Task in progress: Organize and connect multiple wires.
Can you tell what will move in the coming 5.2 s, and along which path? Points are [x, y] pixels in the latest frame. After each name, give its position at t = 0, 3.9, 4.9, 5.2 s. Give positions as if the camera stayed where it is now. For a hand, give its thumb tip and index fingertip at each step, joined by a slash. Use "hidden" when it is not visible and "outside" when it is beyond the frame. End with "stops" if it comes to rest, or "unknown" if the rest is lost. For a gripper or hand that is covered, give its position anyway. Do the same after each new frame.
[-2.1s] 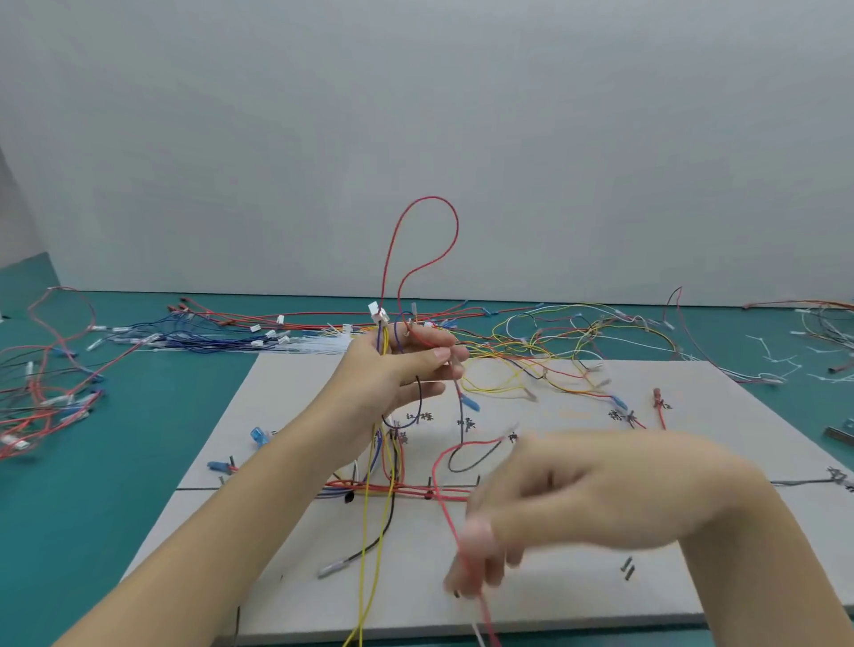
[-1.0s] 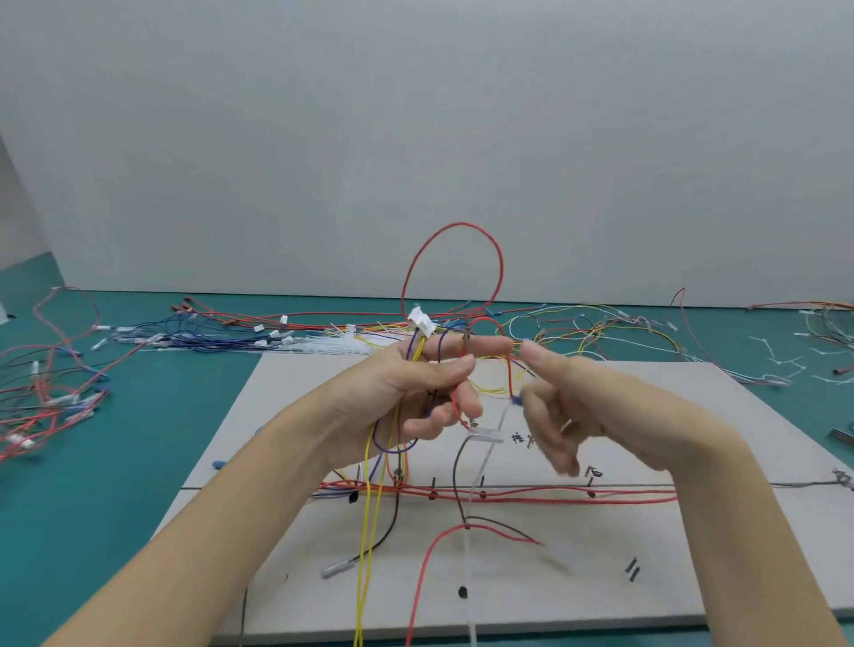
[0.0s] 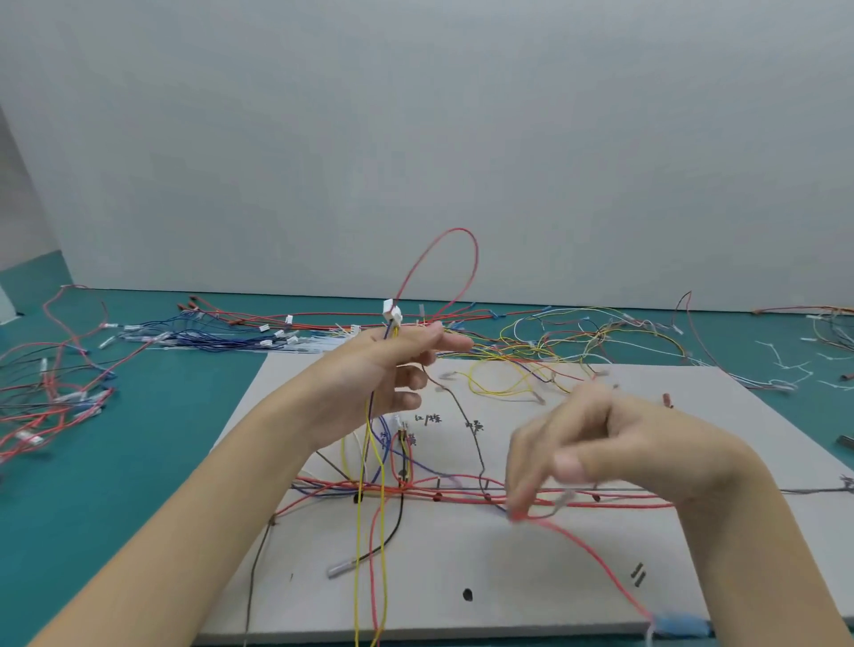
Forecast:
red, yellow and purple wire assembly with white connector: [407, 374] [421, 415] [390, 474] [391, 476]
left hand: [445, 326]/[471, 348] [359, 393]/[393, 440] [220, 476]/[227, 461] [223, 479]/[217, 474]
right hand: [535, 460]/[512, 489] [418, 411]/[435, 452] [416, 468]/[403, 495] [420, 469]/[408, 496]

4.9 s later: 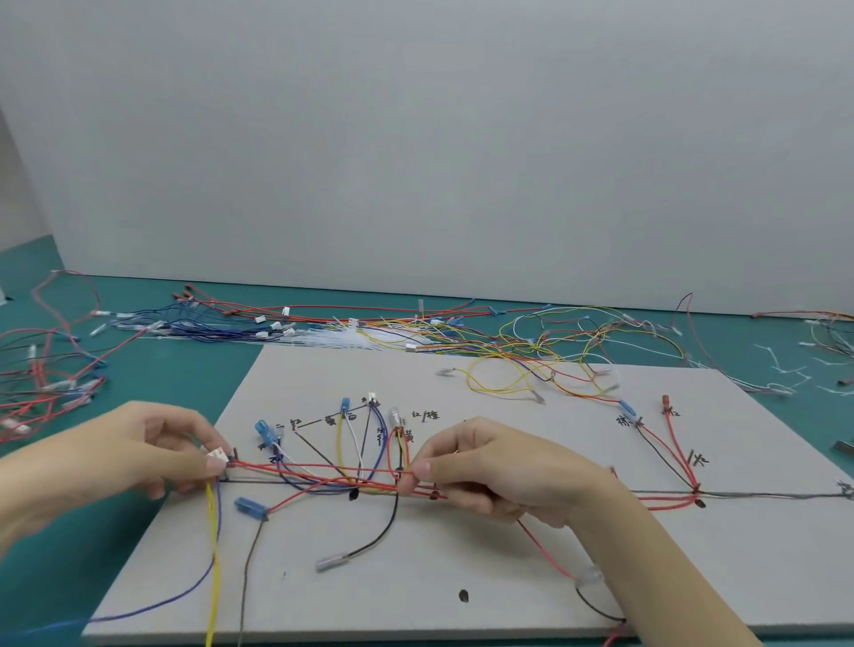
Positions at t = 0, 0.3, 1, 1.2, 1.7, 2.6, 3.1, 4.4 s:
red, yellow and purple wire assembly with white connector: [387, 471] [388, 473] [417, 464] [416, 460] [439, 487] [507, 486] [510, 482] [499, 483]
left hand: [213, 470]/[221, 454] [216, 473]/[209, 467] [229, 482]/[237, 449] [224, 470]/[246, 457] [292, 454]/[240, 466] [485, 477]/[494, 478] [512, 497]/[504, 490] [509, 492]/[472, 478]
right hand: [413, 465]/[401, 493] [418, 467]/[405, 493] [473, 454]/[471, 477] [471, 447]/[471, 470] [499, 487]/[490, 507] [536, 489]/[566, 490] [560, 466]/[551, 463] [496, 411]/[492, 392]

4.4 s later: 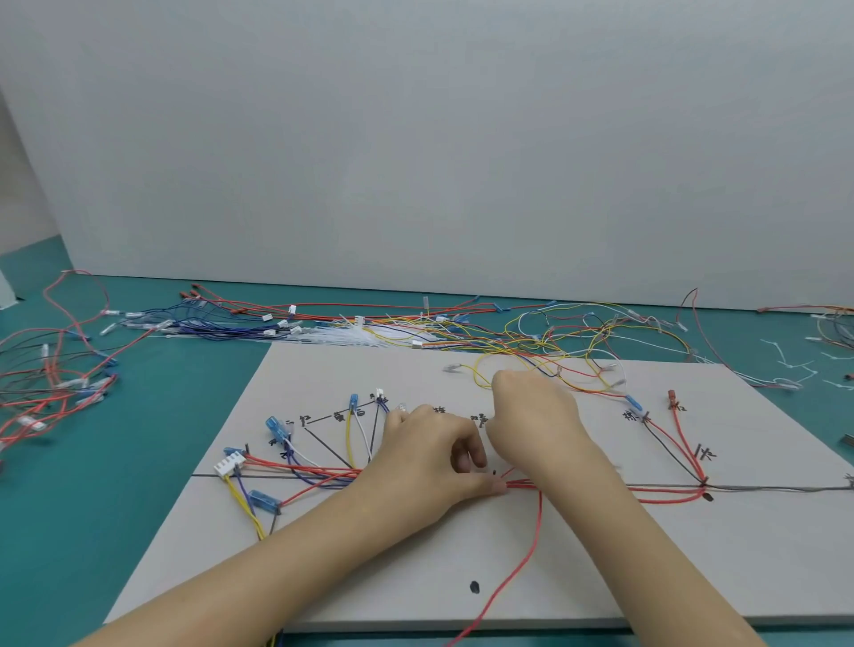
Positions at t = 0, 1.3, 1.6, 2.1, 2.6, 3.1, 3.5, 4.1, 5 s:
red, yellow and purple wire assembly with white connector: [507, 478] [464, 481] [465, 482] [466, 483] [481, 483] [494, 487] [506, 477] [499, 469] [491, 468]
left hand: [517, 486]/[481, 472] [440, 451]/[484, 453] [436, 459]/[456, 470] [449, 469]/[467, 494] [475, 483]/[481, 482] [496, 480]/[494, 479] [502, 477]/[502, 475] [505, 482]/[496, 477] [451, 400]/[460, 404]
right hand: [503, 407]/[499, 388] [449, 478]/[441, 469] [453, 469]/[460, 478] [478, 468]/[475, 474] [494, 468]/[460, 471] [527, 481]/[497, 501] [547, 471]/[543, 479] [517, 429]/[497, 427] [485, 402]/[495, 416]

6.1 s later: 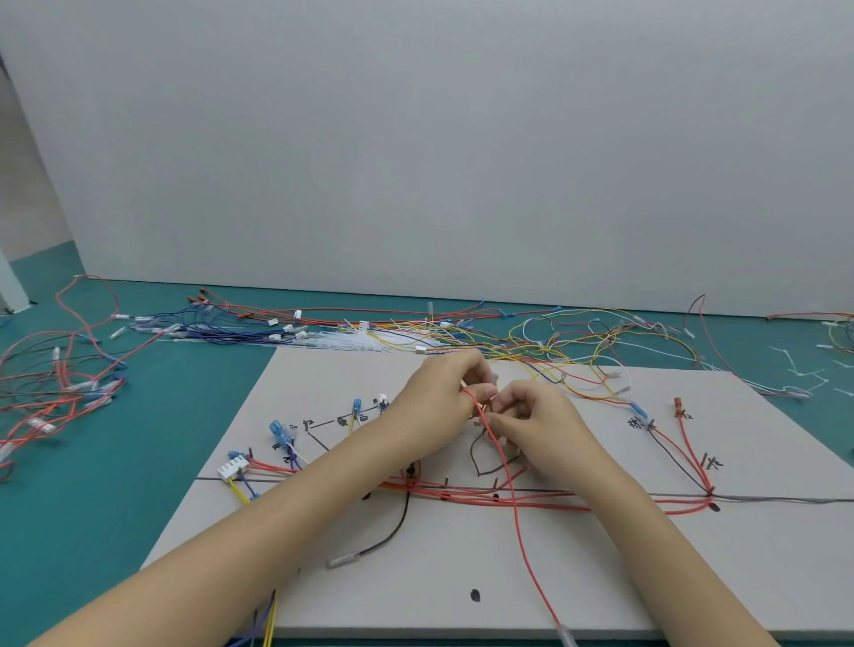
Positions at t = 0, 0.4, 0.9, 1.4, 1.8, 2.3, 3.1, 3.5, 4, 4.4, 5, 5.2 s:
red, yellow and purple wire assembly with white connector: [487, 467] [489, 468] [484, 473] [487, 480] [484, 482] [486, 480] [477, 479] stops
left hand: [490, 386]/[491, 387] [496, 381]/[496, 383] [502, 376]/[498, 379] [499, 394]/[498, 399] [477, 403]/[478, 404] [470, 387]/[473, 389] [452, 403]/[452, 400] [441, 394]/[445, 396] [450, 388]/[451, 392] [449, 400]/[452, 402] [441, 407]/[448, 407] [437, 409]/[447, 410]
right hand: [482, 416]/[493, 420] [480, 421]/[492, 416] [472, 460]/[476, 466] [498, 487]/[497, 486] [497, 476]/[510, 479] [500, 472]/[503, 476] [461, 453]/[460, 451] [473, 450]/[456, 444] [474, 454]/[457, 443] [473, 453]/[455, 445] [473, 454]/[452, 450] [475, 454]/[453, 453]

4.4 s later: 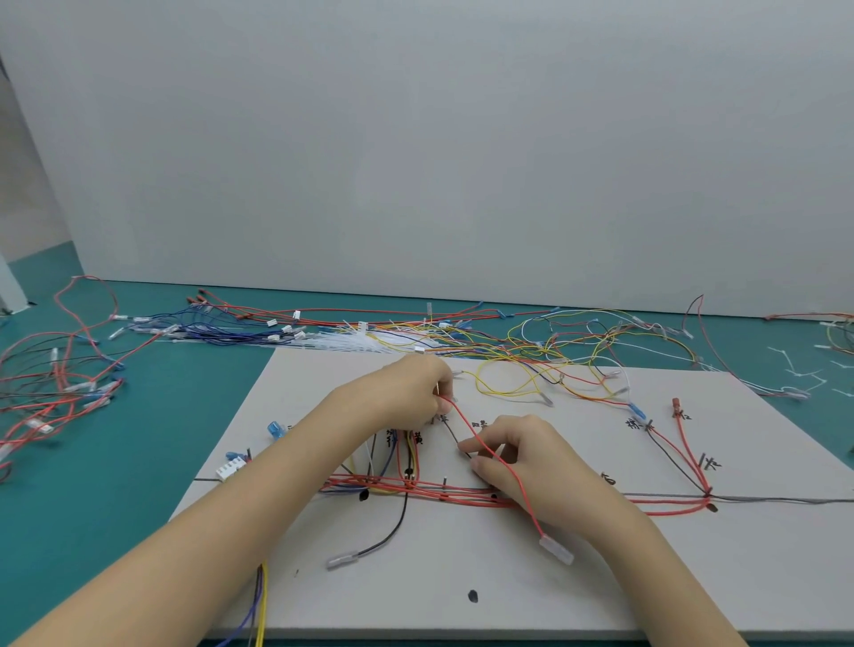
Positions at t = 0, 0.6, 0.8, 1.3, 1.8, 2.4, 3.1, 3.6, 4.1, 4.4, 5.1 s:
red, yellow and purple wire assembly with white connector: [474, 483] [473, 481] [474, 480] [477, 478] [477, 479] [476, 485] [477, 485] [479, 486] [488, 491] stops
left hand: [448, 401]/[450, 403] [440, 408]/[447, 408] [436, 410]/[445, 411] [426, 403]/[444, 417] [435, 404]/[428, 419] [448, 418]/[435, 423] [404, 404]/[443, 418] [452, 441]/[443, 416] [503, 462]/[512, 458] [515, 487]/[516, 478] [520, 480]/[552, 492]
right hand: [472, 454]/[454, 446] [471, 455]/[450, 451] [474, 455]/[452, 454] [489, 401]/[458, 417] [481, 389]/[455, 423] [487, 424]/[475, 438] [525, 399]/[545, 420] [509, 470]/[536, 492] [535, 461]/[564, 485] [571, 426]/[591, 448] [609, 471]/[617, 475]

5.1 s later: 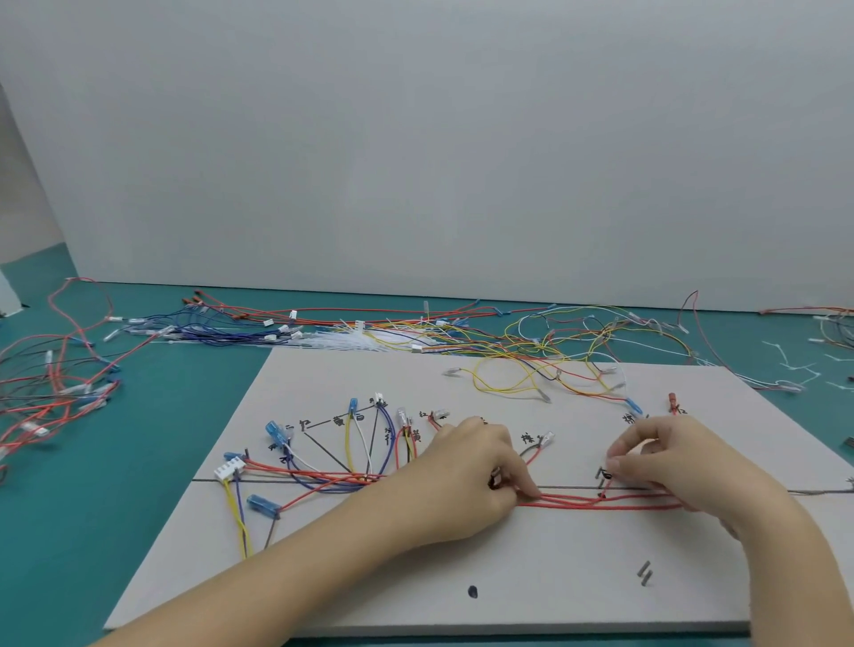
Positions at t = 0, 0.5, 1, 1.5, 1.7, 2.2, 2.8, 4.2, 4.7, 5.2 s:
red, yellow and purple wire assembly with white connector: [491, 488] [491, 486] [490, 486] [489, 485] [488, 484] [449, 483] [404, 470] stops
white wiring layout board: [503, 479] [503, 479] [503, 479] [503, 479] [502, 479] [462, 477] [419, 467] stops
left hand: [518, 476]/[550, 487] [538, 481]/[539, 486] [540, 479]/[534, 480] [534, 481]/[491, 474] [531, 477]/[488, 471] [492, 474]/[440, 462] [448, 468]/[458, 452] [491, 470]/[551, 446] [505, 484]/[570, 452] [580, 466]/[598, 466]
right hand: [606, 465]/[614, 469] [605, 458]/[602, 459] [580, 461]/[595, 471] [602, 459]/[579, 462] [603, 462]/[578, 467] [562, 460]/[544, 466] [513, 448]/[502, 447] [633, 408]/[609, 414] [643, 470]/[637, 465] [609, 443]/[612, 438]

